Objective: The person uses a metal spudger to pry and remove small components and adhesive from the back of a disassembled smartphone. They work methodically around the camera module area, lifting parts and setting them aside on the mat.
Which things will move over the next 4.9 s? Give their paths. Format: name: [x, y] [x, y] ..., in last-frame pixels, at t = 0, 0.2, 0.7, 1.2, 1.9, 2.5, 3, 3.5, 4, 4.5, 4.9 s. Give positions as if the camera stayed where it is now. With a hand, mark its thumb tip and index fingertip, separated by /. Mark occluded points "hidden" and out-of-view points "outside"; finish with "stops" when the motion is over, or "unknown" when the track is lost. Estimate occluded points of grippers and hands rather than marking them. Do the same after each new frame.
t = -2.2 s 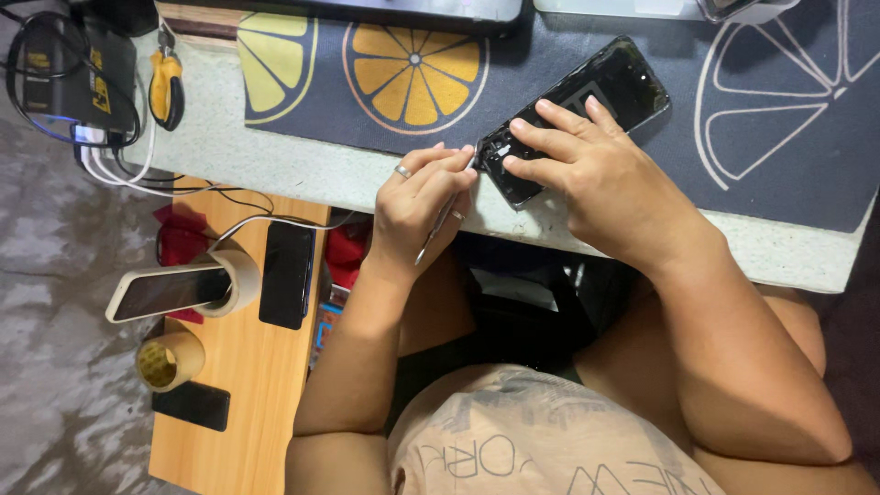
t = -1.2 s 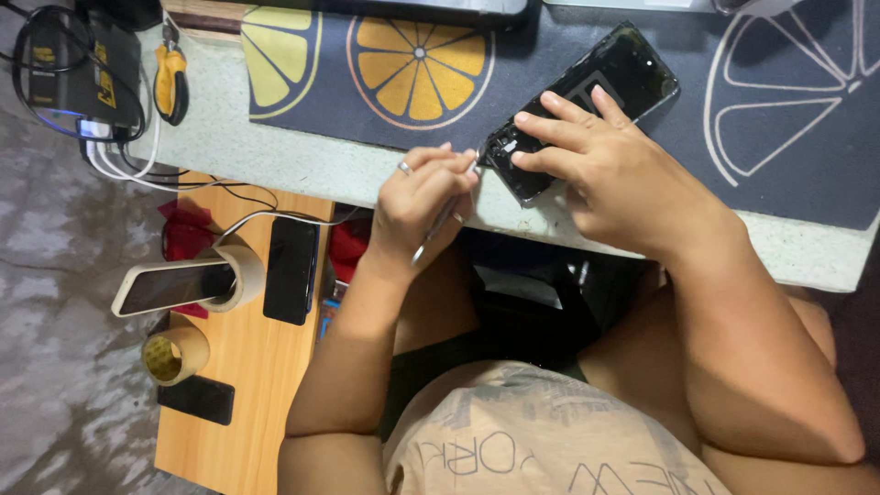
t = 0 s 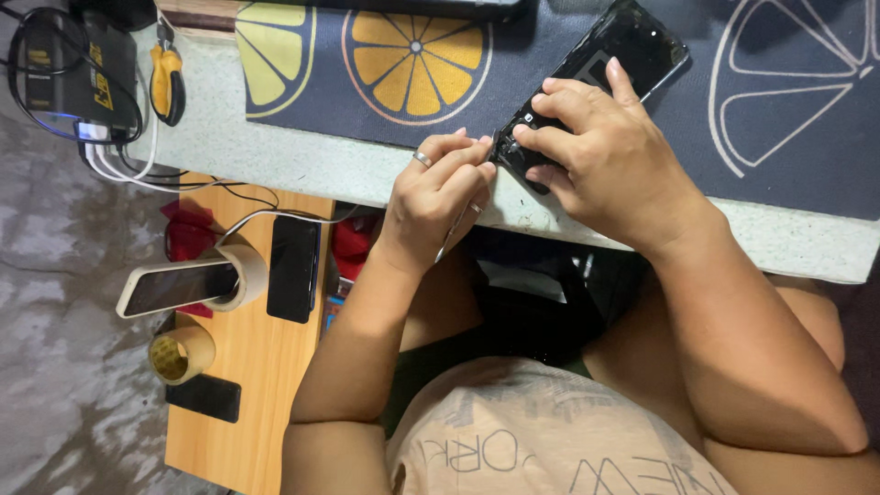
left hand: [486, 186]/[485, 175] [484, 185]/[483, 174] [490, 175]/[488, 167] [497, 168]/[490, 159] [488, 177]/[486, 164] [490, 179]/[488, 170] [496, 168]/[488, 166] [503, 171]/[496, 163] [498, 162]/[491, 162] stops

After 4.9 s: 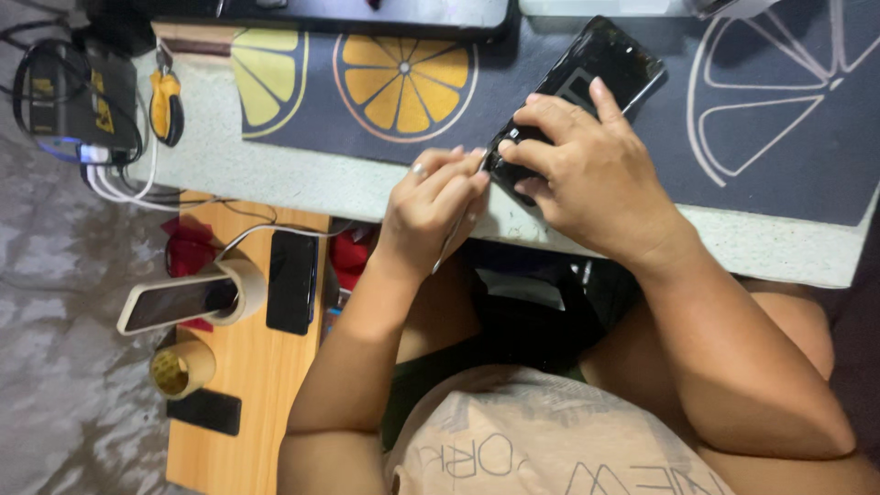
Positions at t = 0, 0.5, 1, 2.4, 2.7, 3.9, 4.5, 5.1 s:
disassembled black smartphone: [575, 110] [574, 110] [572, 111] [576, 111] [576, 116] [541, 153] stops
metal spudger: [461, 213] [467, 197] [462, 200] [480, 225] [473, 229] [450, 248] [451, 249] [459, 239]
left hand: [484, 180]/[482, 173] [489, 182]/[489, 165] [484, 183]/[482, 171] [488, 198]/[491, 177] [487, 201]/[489, 186] [468, 214]/[467, 207] [469, 220]/[468, 208] [475, 221]/[475, 202]
right hand: [520, 189]/[508, 154] [521, 190]/[507, 156] [521, 191]/[507, 156] [519, 192]/[506, 154] [520, 193]/[506, 155] [503, 235]/[478, 195] stops

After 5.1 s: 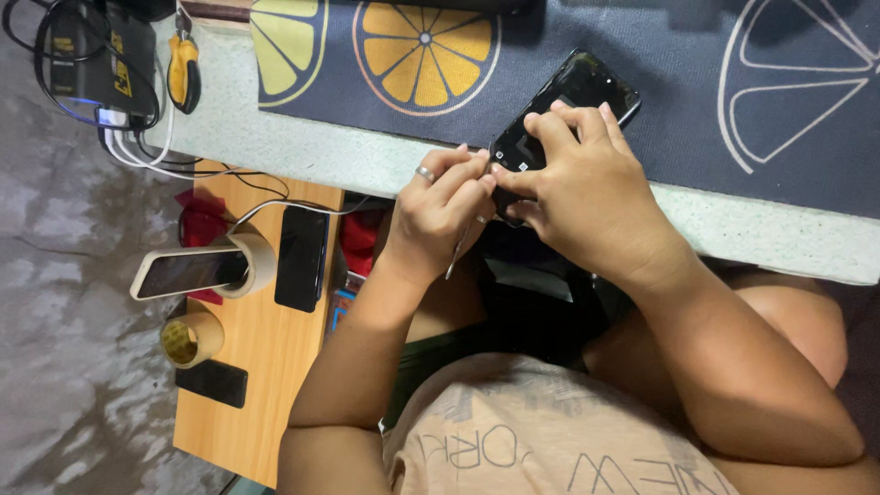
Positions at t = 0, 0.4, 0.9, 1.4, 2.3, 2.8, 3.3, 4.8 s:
metal spudger: [469, 219] [437, 211] [453, 198] [443, 174] [483, 164] [469, 149] [472, 114] [394, 101]
left hand: [486, 201]/[487, 181] [468, 183]/[466, 176] [477, 175]/[477, 166] [482, 174]/[479, 150] [504, 165]/[498, 155] [489, 139]/[489, 134] [495, 105]/[496, 100] [433, 70]/[416, 84]
right hand: [511, 217]/[494, 175] [497, 212]/[489, 162] [498, 213]/[489, 163] [529, 223]/[504, 177] [532, 223]/[507, 181] [529, 224]/[510, 182] [527, 225]/[508, 184] [525, 229]/[500, 186]

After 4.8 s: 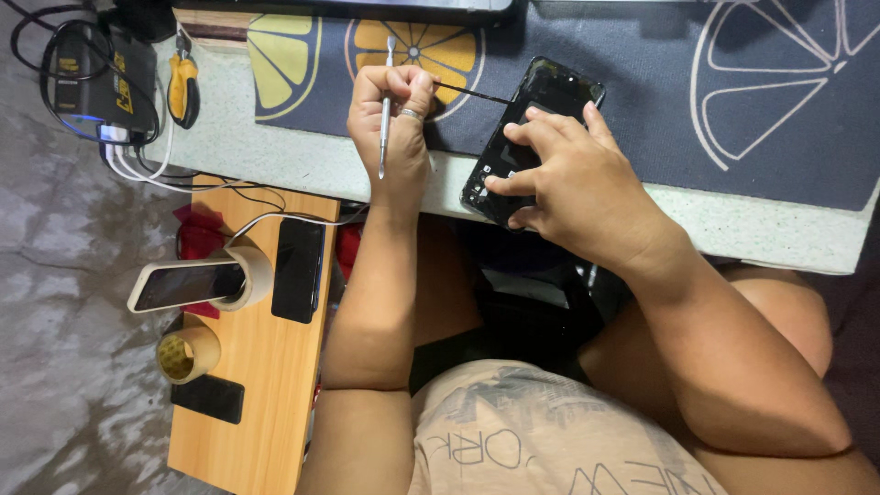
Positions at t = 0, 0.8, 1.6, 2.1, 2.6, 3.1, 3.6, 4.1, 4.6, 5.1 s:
disassembled black smartphone: [532, 143] [530, 148] [529, 147] [530, 161] [522, 176] [517, 187] [526, 183] [549, 164] [581, 147] [563, 159]
metal spudger: [386, 109] [381, 108] [467, 124] [461, 116] [430, 116] [396, 119] [447, 123] [462, 130] [444, 141] [391, 131]
thin black adhesive strip: [472, 92] [475, 95] [500, 104] [496, 95] [476, 90] [446, 114] [494, 93] [493, 92] [470, 90] [447, 88]
left hand: [423, 80]/[407, 93] [423, 87]/[399, 95] [496, 109]/[488, 109] [464, 113]/[470, 105] [445, 110]/[441, 110] [408, 83]/[411, 105] [497, 112]/[466, 109] [479, 113]/[471, 116] [453, 124]/[454, 112] [439, 90]/[413, 103]
right hand: [515, 229]/[489, 188] [516, 232]/[502, 185] [513, 232]/[498, 148] [522, 244]/[494, 161] [526, 259]/[482, 177] [537, 263]/[479, 190] [503, 244]/[493, 183] [504, 187]/[505, 126] [549, 180]/[510, 140] [521, 169]/[515, 126]

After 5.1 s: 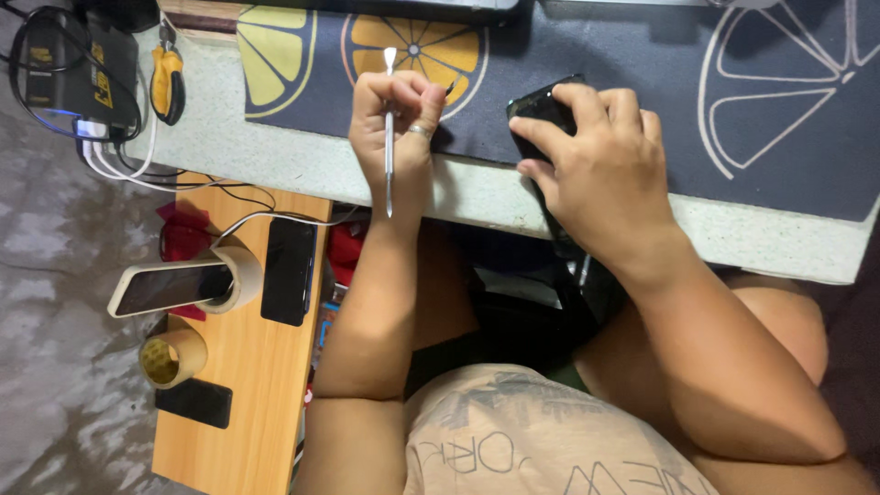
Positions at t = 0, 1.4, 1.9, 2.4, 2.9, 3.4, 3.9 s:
disassembled black smartphone: [567, 165] [554, 181] stops
metal spudger: [389, 132] [316, 160] [402, 233] [439, 243] [450, 240] [450, 242] [455, 250]
thin black adhesive strip: [450, 89] [359, 163] stops
left hand: [439, 91]/[412, 104] [342, 114]/[332, 109] [464, 203]/[460, 187] [479, 218]/[487, 196] [488, 205]/[475, 207] [485, 204]/[473, 211] [489, 205]/[475, 214]
right hand: [523, 174]/[519, 129] [541, 200]/[545, 145] [542, 244]/[535, 150] [541, 228]/[533, 163] [545, 223]/[530, 161] stops

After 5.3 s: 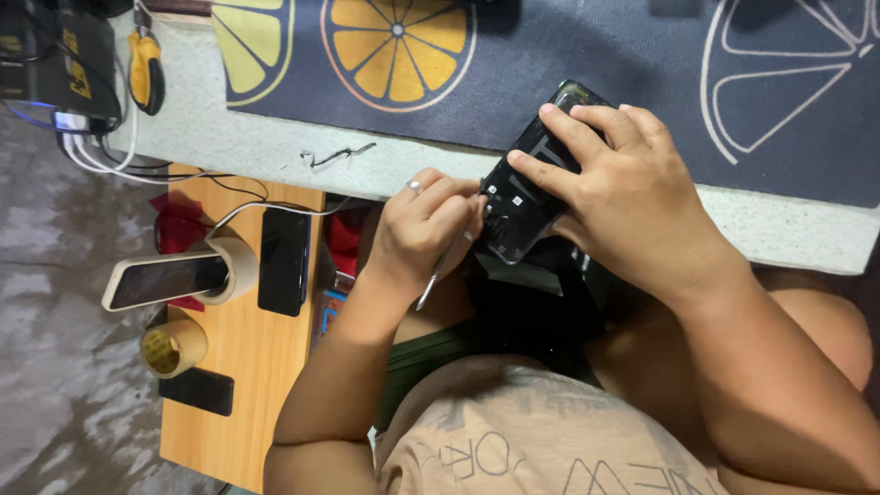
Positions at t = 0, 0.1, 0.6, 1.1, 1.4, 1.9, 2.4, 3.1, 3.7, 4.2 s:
metal spudger: [450, 247] [460, 232] [468, 223] [484, 208] [507, 179] [451, 233] [467, 211] [480, 197] [502, 171] [509, 162]
left hand: [483, 197]/[471, 205] [493, 184]/[479, 194] [502, 169]/[492, 173] [514, 159]/[507, 159] [533, 149]/[526, 137] [485, 198]/[482, 190] [502, 173]/[496, 173] [513, 159]/[508, 159] [534, 137]/[529, 134] [542, 124]/[539, 117]
right hand: [548, 221]/[516, 160] [553, 221]/[520, 158] [551, 231]/[536, 171] [551, 226]/[536, 168] [554, 223]/[549, 177] [553, 225]/[536, 174] [556, 222]/[538, 174] [554, 226]/[535, 174] [554, 223]/[542, 180] [556, 221]/[544, 179]

